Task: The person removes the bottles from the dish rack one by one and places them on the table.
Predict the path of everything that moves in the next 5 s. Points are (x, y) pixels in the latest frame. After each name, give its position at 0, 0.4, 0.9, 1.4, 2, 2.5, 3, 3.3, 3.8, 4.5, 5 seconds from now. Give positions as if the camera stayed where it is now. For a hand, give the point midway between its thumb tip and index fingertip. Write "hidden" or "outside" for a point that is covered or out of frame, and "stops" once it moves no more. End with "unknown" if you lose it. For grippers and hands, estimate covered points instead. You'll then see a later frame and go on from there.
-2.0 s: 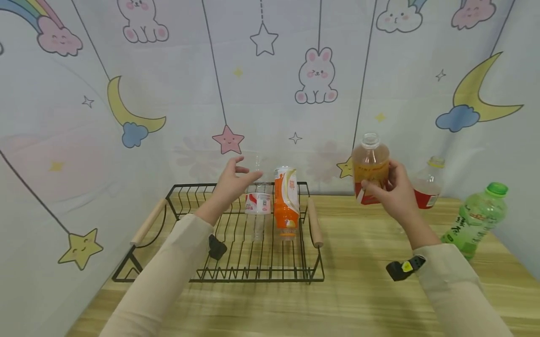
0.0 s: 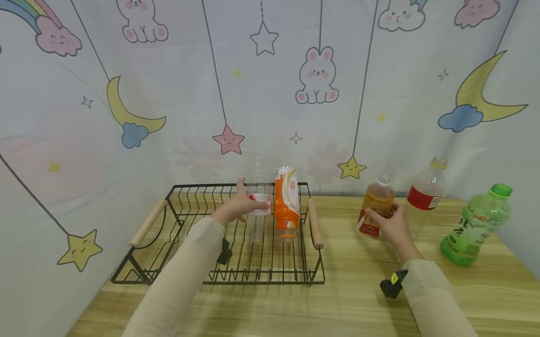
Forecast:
clear water bottle with red and white label: (259, 201) (259, 201) (260, 200) (257, 195) (261, 191) (269, 196) (282, 208) (289, 218) (302, 240) (309, 260) (313, 266)
left hand: (252, 191) (252, 194) (252, 193) (251, 187) (256, 183) (263, 187) (276, 198) (283, 206) (297, 227) (305, 246) (307, 250)
right hand: (374, 204) (373, 205) (375, 201) (378, 194) (385, 186) (378, 184) (353, 194) (342, 203) (323, 224) (306, 258) (309, 262)

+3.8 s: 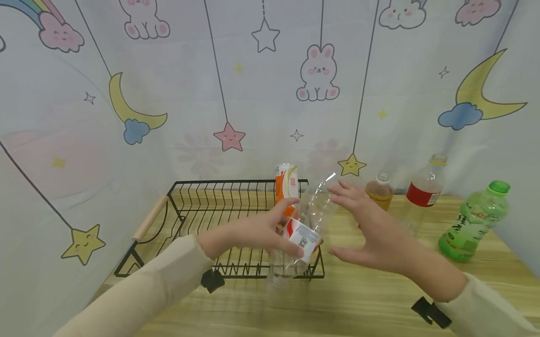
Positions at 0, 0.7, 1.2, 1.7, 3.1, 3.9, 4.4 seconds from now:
clear water bottle with red and white label: (303, 235) (309, 254) (313, 260) (314, 259) (385, 217) (420, 208) (430, 220)
left hand: (297, 223) (305, 241) (307, 246) (310, 242) (289, 185) (279, 179) (280, 185)
right hand: (323, 220) (306, 253) (309, 257) (310, 255) (382, 217) (416, 212) (428, 220)

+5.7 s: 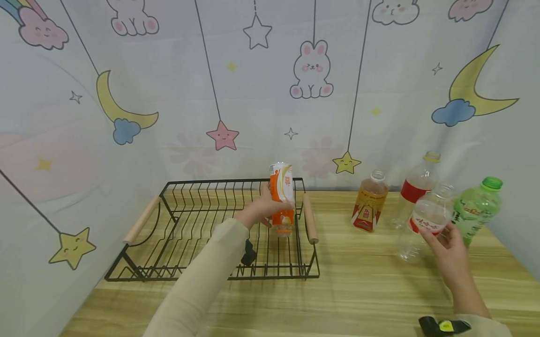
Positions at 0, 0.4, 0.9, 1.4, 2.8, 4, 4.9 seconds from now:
orange and white drink bottle: (283, 198) (282, 198) (282, 194) (281, 188) (304, 230) (320, 271) (325, 266)
left hand: (276, 193) (277, 194) (277, 190) (276, 184) (295, 225) (312, 257) (315, 254)
right hand: (424, 222) (425, 222) (433, 218) (455, 206) (356, 223) (312, 277) (317, 273)

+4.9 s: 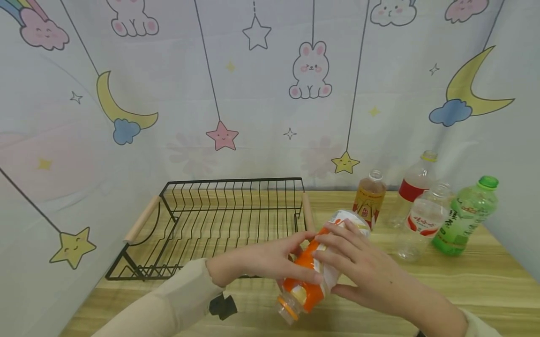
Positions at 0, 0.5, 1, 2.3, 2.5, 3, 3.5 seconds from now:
orange and white drink bottle: (324, 263) (333, 246) (348, 228) (373, 218) (373, 220) (372, 224) (372, 226)
left hand: (314, 252) (305, 232) (286, 221) (279, 251) (280, 258) (281, 268) (282, 270)
right hand: (316, 271) (330, 249) (347, 229) (368, 215) (368, 215) (371, 219) (371, 222)

